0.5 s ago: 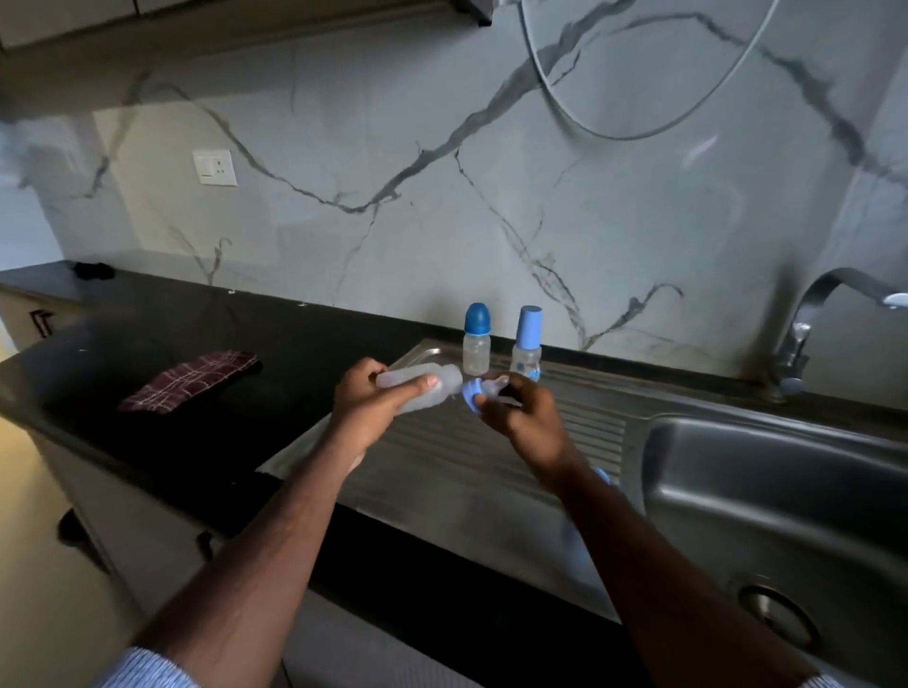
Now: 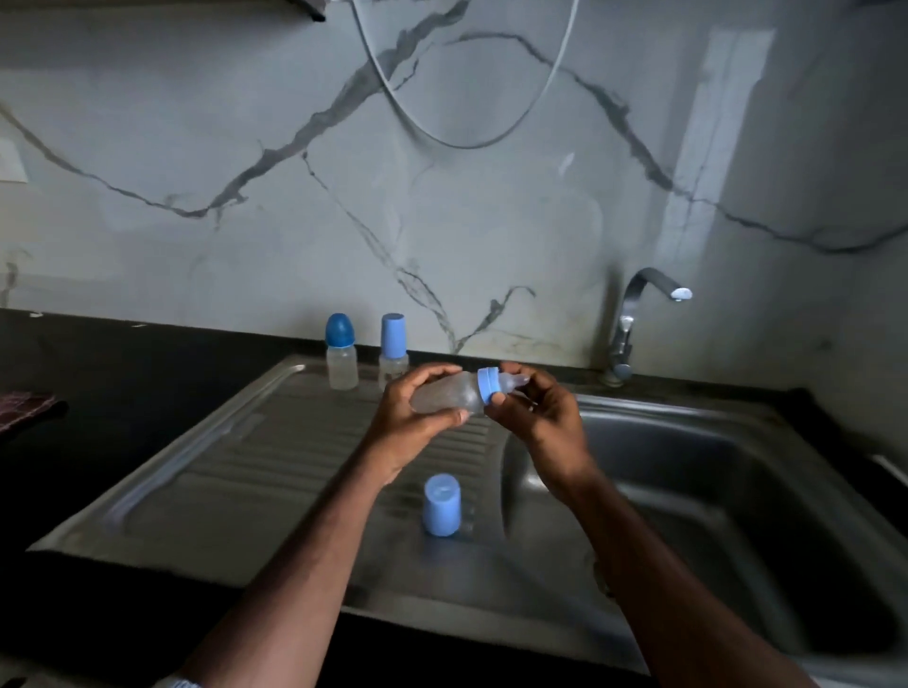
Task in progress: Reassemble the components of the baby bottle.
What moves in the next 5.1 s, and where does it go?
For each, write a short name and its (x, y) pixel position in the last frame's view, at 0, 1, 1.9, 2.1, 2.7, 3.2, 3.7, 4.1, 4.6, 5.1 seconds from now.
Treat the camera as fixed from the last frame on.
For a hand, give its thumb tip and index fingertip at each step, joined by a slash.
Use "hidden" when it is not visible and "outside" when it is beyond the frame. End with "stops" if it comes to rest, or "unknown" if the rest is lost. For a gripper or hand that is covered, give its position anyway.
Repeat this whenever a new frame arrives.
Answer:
clear baby bottle body: (445, 396) (576, 423) (585, 439) (566, 430) (566, 431) (587, 430) (540, 400) (401, 417) (454, 413) (467, 423)
blue screw ring with clear nipple: (494, 384) (605, 385) (609, 403) (593, 386) (589, 389) (617, 411) (577, 398) (435, 406) (485, 403) (493, 417)
light blue bottle cap: (443, 505) (443, 505) (443, 505) (443, 505) (443, 505) (443, 505) (443, 505) (441, 507) (547, 407) (522, 414)
left hand: (468, 416)/(462, 374) (576, 396)/(592, 414) (598, 411)/(592, 435) (570, 393)/(592, 420) (567, 393)/(597, 421) (614, 448)/(592, 409) (559, 429)/(552, 380) (424, 441)/(409, 397) (471, 440)/(466, 397) (486, 448)/(484, 398)
right hand: (492, 402)/(500, 372) (615, 383)/(594, 368) (614, 380)/(593, 389) (593, 388)/(572, 390) (599, 386)/(563, 399) (623, 381)/(591, 388) (582, 384)/(565, 383) (448, 518)/(448, 470) (544, 414)/(568, 402) (522, 422)/(541, 416)

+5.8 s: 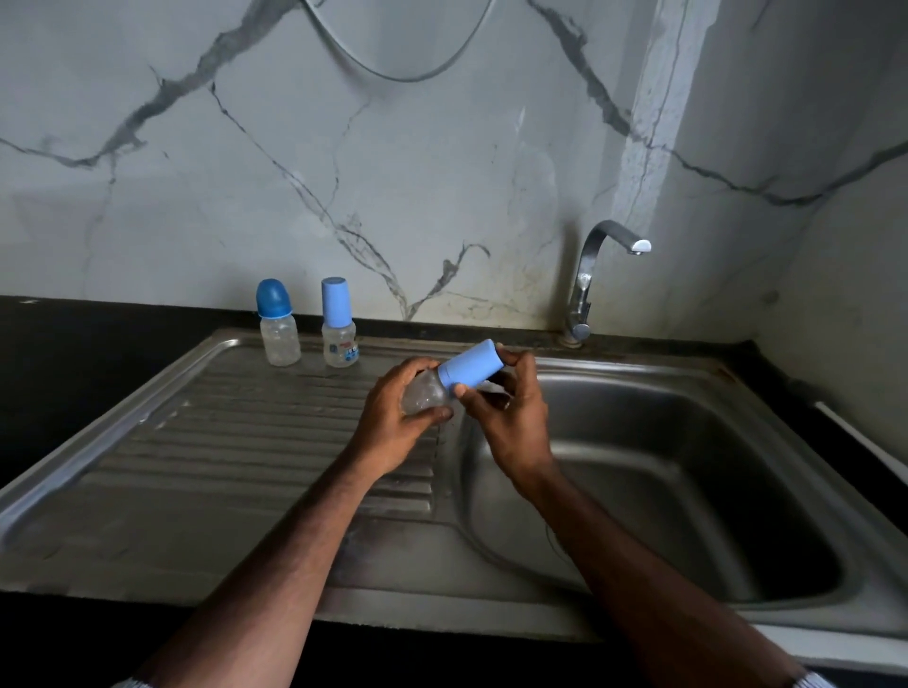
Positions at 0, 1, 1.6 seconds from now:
clear baby bottle body: (423, 393) (413, 356) (405, 350)
blue screw ring with clear nipple: (445, 376) (416, 328) (406, 322)
light blue bottle cap: (475, 363) (411, 299) (399, 296)
left hand: (453, 411)/(440, 367) (357, 379)/(362, 371) (356, 374)/(358, 363)
right hand: (460, 389)/(490, 357) (407, 347)/(433, 313) (395, 345)/(422, 324)

